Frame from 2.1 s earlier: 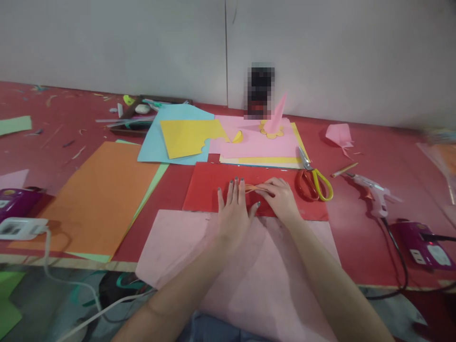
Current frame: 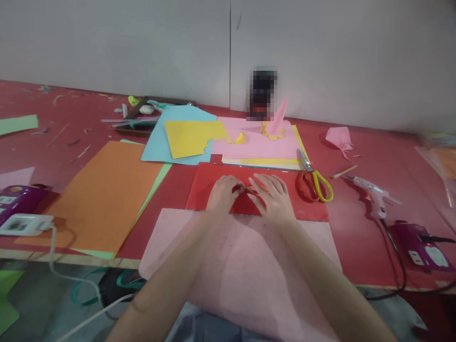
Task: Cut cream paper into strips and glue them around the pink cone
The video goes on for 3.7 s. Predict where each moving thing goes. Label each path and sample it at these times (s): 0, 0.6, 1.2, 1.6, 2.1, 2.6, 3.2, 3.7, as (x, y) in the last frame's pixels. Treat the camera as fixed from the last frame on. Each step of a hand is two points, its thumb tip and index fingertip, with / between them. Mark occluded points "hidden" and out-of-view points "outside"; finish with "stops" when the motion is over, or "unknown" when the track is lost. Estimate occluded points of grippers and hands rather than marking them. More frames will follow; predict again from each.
bunch of cream paper strips: (247, 189) (252, 189) (257, 179) (247, 186) (250, 176) (257, 163) (262, 157) (247, 148)
left hand: (243, 188)/(244, 189) (244, 188)/(245, 189) (246, 188)/(247, 173) (253, 173)/(272, 172) (246, 158)/(262, 155) (250, 142)/(255, 149) (252, 135)/(254, 146) (241, 133)/(245, 143)
right hand: (253, 196)/(250, 181) (260, 189)/(259, 187) (264, 186)/(261, 190) (255, 191)/(250, 193) (263, 178)/(257, 186) (264, 164)/(263, 171) (271, 159)/(271, 164) (304, 176)/(311, 173)

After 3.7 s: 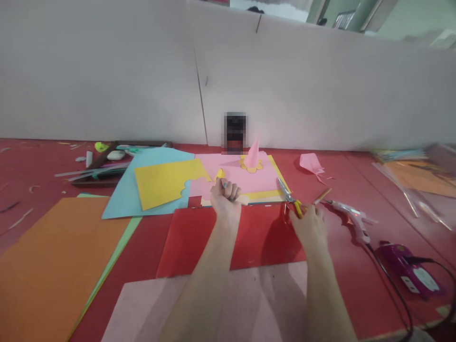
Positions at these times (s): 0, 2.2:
bunch of cream paper strips: (228, 193) (239, 180)
scissors with yellow and red handles: (293, 203) (256, 224)
left hand: (220, 178)/(225, 189) (218, 163)/(229, 176)
right hand: (290, 210)/(297, 205) (247, 216)/(240, 230)

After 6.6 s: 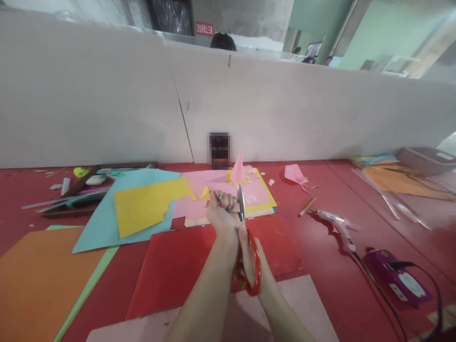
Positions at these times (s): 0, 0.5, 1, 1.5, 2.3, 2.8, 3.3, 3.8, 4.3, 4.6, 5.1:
bunch of cream paper strips: (228, 205) (223, 204) (216, 202) (224, 195) (238, 197) (237, 200) (227, 185) (204, 168) (239, 188) (240, 196) (224, 215)
scissors with yellow and red handles: (247, 237) (249, 234) (268, 221) (261, 226) stops
pink paper cone with yellow scalloped base: (238, 171) (238, 171) (238, 171) (238, 171) (238, 171) (238, 171) (234, 173) (230, 194) (230, 212) stops
left hand: (213, 189)/(220, 203) (210, 189)/(215, 200) (202, 185)/(208, 196) (207, 175)/(217, 181) (238, 190)/(236, 189) (235, 199)/(234, 198) (213, 187)/(213, 186) (189, 175)/(187, 176) (221, 182)/(220, 181) (226, 184)/(224, 187) (216, 191)/(217, 198)
right hand: (237, 227)/(237, 251) (239, 227)/(244, 246) (279, 217)/(277, 213) (245, 188)/(234, 200) (244, 202)/(246, 210) (244, 204)/(245, 211) (232, 160)/(236, 162) (235, 178)/(237, 182) (262, 174)/(252, 181) (246, 190)/(244, 191) (259, 185)/(257, 186)

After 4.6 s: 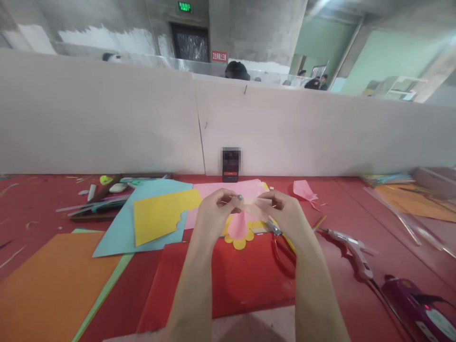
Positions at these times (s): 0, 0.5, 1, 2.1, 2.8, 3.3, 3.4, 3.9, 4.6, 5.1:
bunch of cream paper strips: (253, 209) (238, 228) (203, 266) (205, 262) stops
single cream paper strip: hidden (260, 206) (241, 267) (243, 251) (243, 255) stops
left hand: (242, 197)/(239, 200) (232, 203)/(232, 210) (208, 226)/(211, 228) (236, 258)/(238, 245) (241, 264)/(242, 245) (242, 265)/(241, 245) (240, 260)/(240, 243) (168, 224)/(174, 228) (178, 224)/(184, 229) (255, 291)/(249, 273)
right hand: (260, 203)/(258, 204) (272, 200)/(270, 200) (246, 240)/(238, 247) (255, 249)/(248, 242) (254, 250)/(246, 240) (254, 250)/(246, 240) (254, 250)/(246, 240) (314, 232)/(316, 228) (304, 233)/(306, 230) (303, 231)/(305, 231)

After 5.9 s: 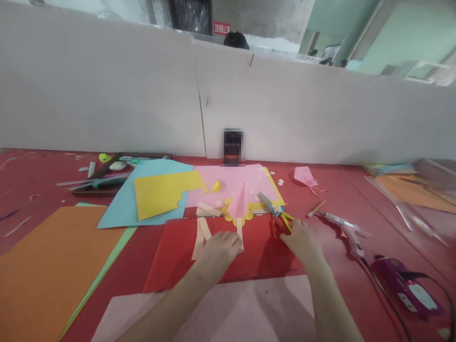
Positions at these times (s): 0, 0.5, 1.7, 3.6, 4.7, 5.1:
single cream paper strip: (240, 233) (239, 228) (235, 209) (249, 187) (239, 229) (236, 228)
scissors with yellow and red handles: (279, 216) (281, 211) hidden (266, 224) (271, 213) (271, 213)
left hand: (238, 244)/(237, 252) (234, 242)/(238, 244) (221, 210)/(223, 210) (233, 191)/(231, 191) (231, 251)/(241, 252) (232, 250)/(238, 250)

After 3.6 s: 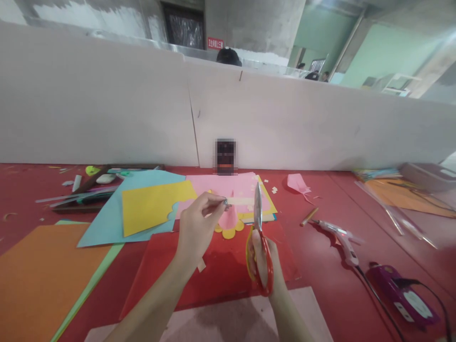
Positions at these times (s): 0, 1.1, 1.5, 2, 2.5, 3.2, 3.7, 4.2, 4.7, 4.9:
single cream paper strip: (240, 201) (233, 244) (230, 243) (230, 249) (229, 250) (229, 250) (229, 250) (229, 250) (229, 247) (227, 244)
scissors with yellow and red handles: (259, 237) (266, 224) (265, 224) (269, 222) (259, 203) stops
pink hot glue gun: (341, 237) (341, 237) (341, 237) (341, 237) (341, 237) (343, 225) (345, 215) (262, 221) stops
left hand: (224, 205)/(223, 205) (224, 269)/(235, 268) (226, 266)/(232, 267) (226, 256)/(229, 240) (224, 257)/(231, 243) (222, 256)/(230, 239) (225, 256)/(225, 240) (229, 259)/(224, 247) (225, 261)/(231, 263) (222, 257)/(230, 256)
right hand: (253, 233)/(252, 250) (267, 232)/(271, 227) (268, 232)/(271, 228) (270, 232)/(275, 227) (267, 205)/(266, 205) unknown

